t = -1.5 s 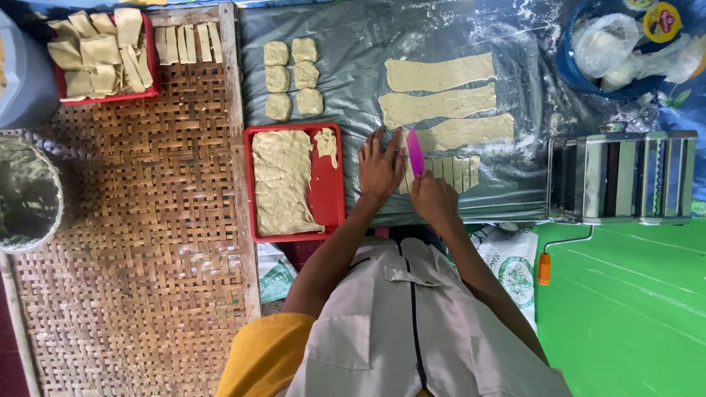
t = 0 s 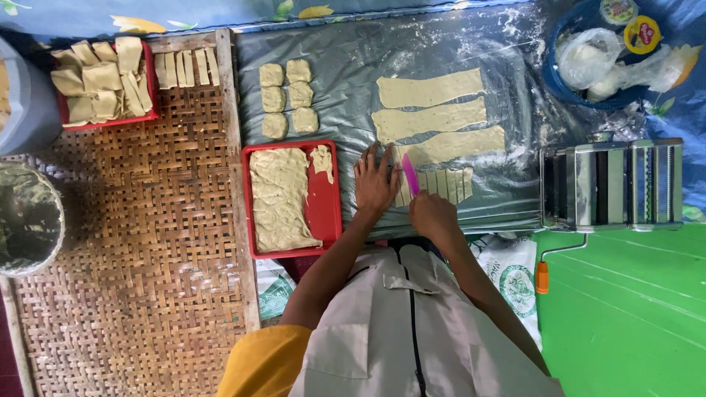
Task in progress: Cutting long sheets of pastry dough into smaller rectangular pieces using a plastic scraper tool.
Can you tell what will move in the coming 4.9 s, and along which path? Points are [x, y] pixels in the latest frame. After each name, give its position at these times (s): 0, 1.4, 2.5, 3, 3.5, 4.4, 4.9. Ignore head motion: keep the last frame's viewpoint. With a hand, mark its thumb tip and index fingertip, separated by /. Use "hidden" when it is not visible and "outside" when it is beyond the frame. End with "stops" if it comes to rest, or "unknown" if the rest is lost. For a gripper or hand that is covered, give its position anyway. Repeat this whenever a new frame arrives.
pink plastic knife: [410, 175] [412, 180] [415, 161] [415, 163] [414, 161] [418, 174] [416, 173]
left hand: [396, 167]/[391, 146] [395, 168]/[390, 147] [414, 180]/[407, 153] stops
right hand: [411, 202]/[422, 206] [412, 202]/[422, 209] [416, 185]/[425, 188] [416, 187]/[426, 187] [411, 191]/[422, 190] [420, 197]/[427, 200] [416, 199]/[427, 193]

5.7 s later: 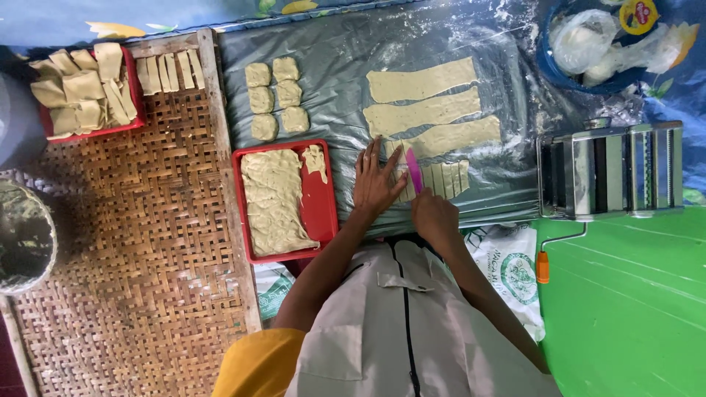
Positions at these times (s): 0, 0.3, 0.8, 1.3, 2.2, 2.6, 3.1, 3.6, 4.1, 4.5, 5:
pink plastic knife: [415, 173] [414, 174] [415, 173] [415, 173] [421, 160] stops
right hand: [417, 198]/[424, 200] [416, 199]/[425, 198] [415, 196]/[424, 199] [418, 194]/[425, 200] [421, 185]/[429, 187] stops

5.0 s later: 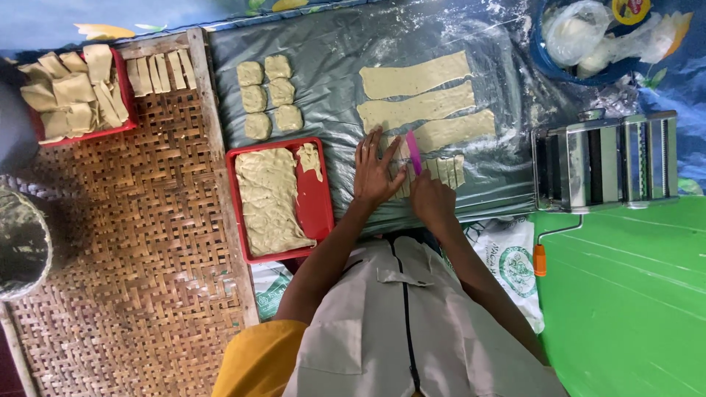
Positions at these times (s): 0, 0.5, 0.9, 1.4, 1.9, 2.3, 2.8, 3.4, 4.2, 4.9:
pink plastic knife: [415, 156] [421, 159] [418, 163] [417, 162] [420, 172] [418, 170] [418, 169] [426, 154] [423, 148] [422, 149]
left hand: [405, 168]/[400, 139] [405, 168]/[397, 138] [405, 167]/[396, 137] [405, 167]/[397, 137] [406, 168]/[397, 138] [405, 168]/[397, 138] [405, 168]/[396, 139] [413, 180]/[413, 144] [413, 178]/[411, 144] [402, 165]/[396, 138]
right hand: [415, 181]/[423, 182] [423, 183]/[430, 190] [421, 187]/[428, 193] [419, 188]/[428, 191] [421, 197]/[433, 192] [420, 196]/[432, 190] [417, 194]/[428, 194] [427, 179]/[434, 183] [425, 173]/[433, 176] [421, 176]/[430, 174]

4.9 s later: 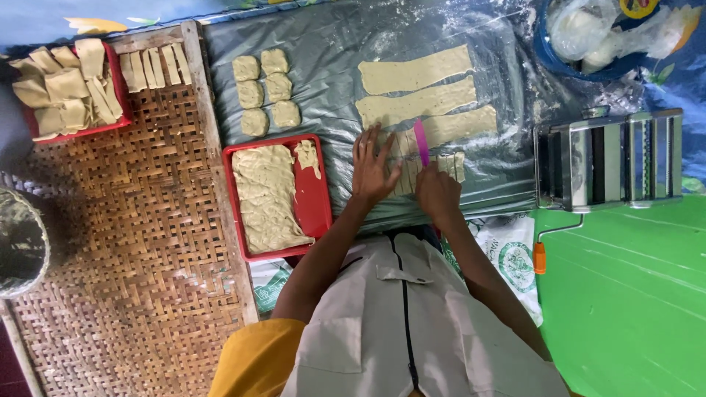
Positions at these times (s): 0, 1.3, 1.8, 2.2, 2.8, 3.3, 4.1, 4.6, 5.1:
pink plastic knife: [422, 146] [422, 143] [428, 163] [436, 153] [445, 142] [437, 136] stops
left hand: [402, 162]/[396, 135] [398, 158]/[390, 131] [398, 159]/[391, 131] [398, 157]/[391, 131] [401, 158]/[397, 139] [426, 162]/[424, 140] [427, 153]/[429, 129] stops
right hand: [421, 173]/[431, 171] [420, 172]/[428, 173] [429, 191]/[438, 189] [434, 176]/[442, 182] [447, 167]/[453, 168] [442, 161]/[446, 165] [437, 168]/[441, 175] [437, 164]/[444, 167] [438, 161]/[444, 165]

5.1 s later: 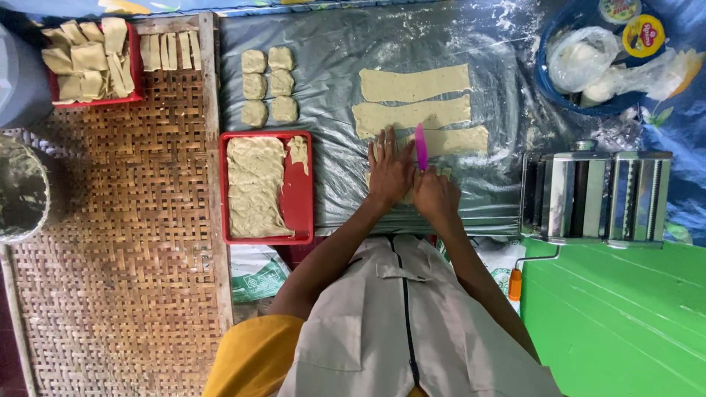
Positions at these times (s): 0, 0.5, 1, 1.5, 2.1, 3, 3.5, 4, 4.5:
pink plastic knife: [421, 149] [421, 149] [422, 158] [425, 171] [431, 175] [425, 172] [425, 172] [435, 159] [432, 150]
left hand: [413, 167]/[412, 144] [412, 167]/[415, 140] [412, 165]/[415, 142] [407, 158]/[415, 142] [401, 171]/[406, 156] [402, 174]/[406, 159] [408, 177]/[414, 154] [411, 177]/[416, 155] [420, 168]/[422, 146]
right hand: [420, 175]/[427, 179] [418, 178]/[425, 179] [413, 186]/[423, 188] [422, 198]/[430, 200] [433, 198]/[438, 205] [425, 196]/[430, 204] [424, 196]/[432, 205] [433, 182]/[438, 190] [431, 176]/[437, 180]

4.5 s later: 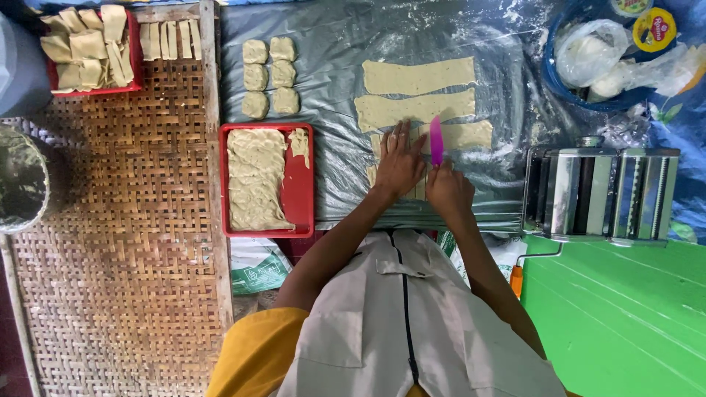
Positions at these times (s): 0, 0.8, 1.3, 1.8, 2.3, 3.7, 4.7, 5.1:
pink plastic knife: [436, 142] [434, 142] [433, 141] [432, 142] [433, 153] [440, 161] [444, 142] [442, 142]
right hand: [434, 168]/[440, 174] [432, 168]/[440, 173] [432, 168]/[438, 174] [426, 173]/[435, 172] [426, 183]/[436, 184] [437, 187]/[445, 194] [443, 166]/[448, 173] [439, 169]/[447, 173]

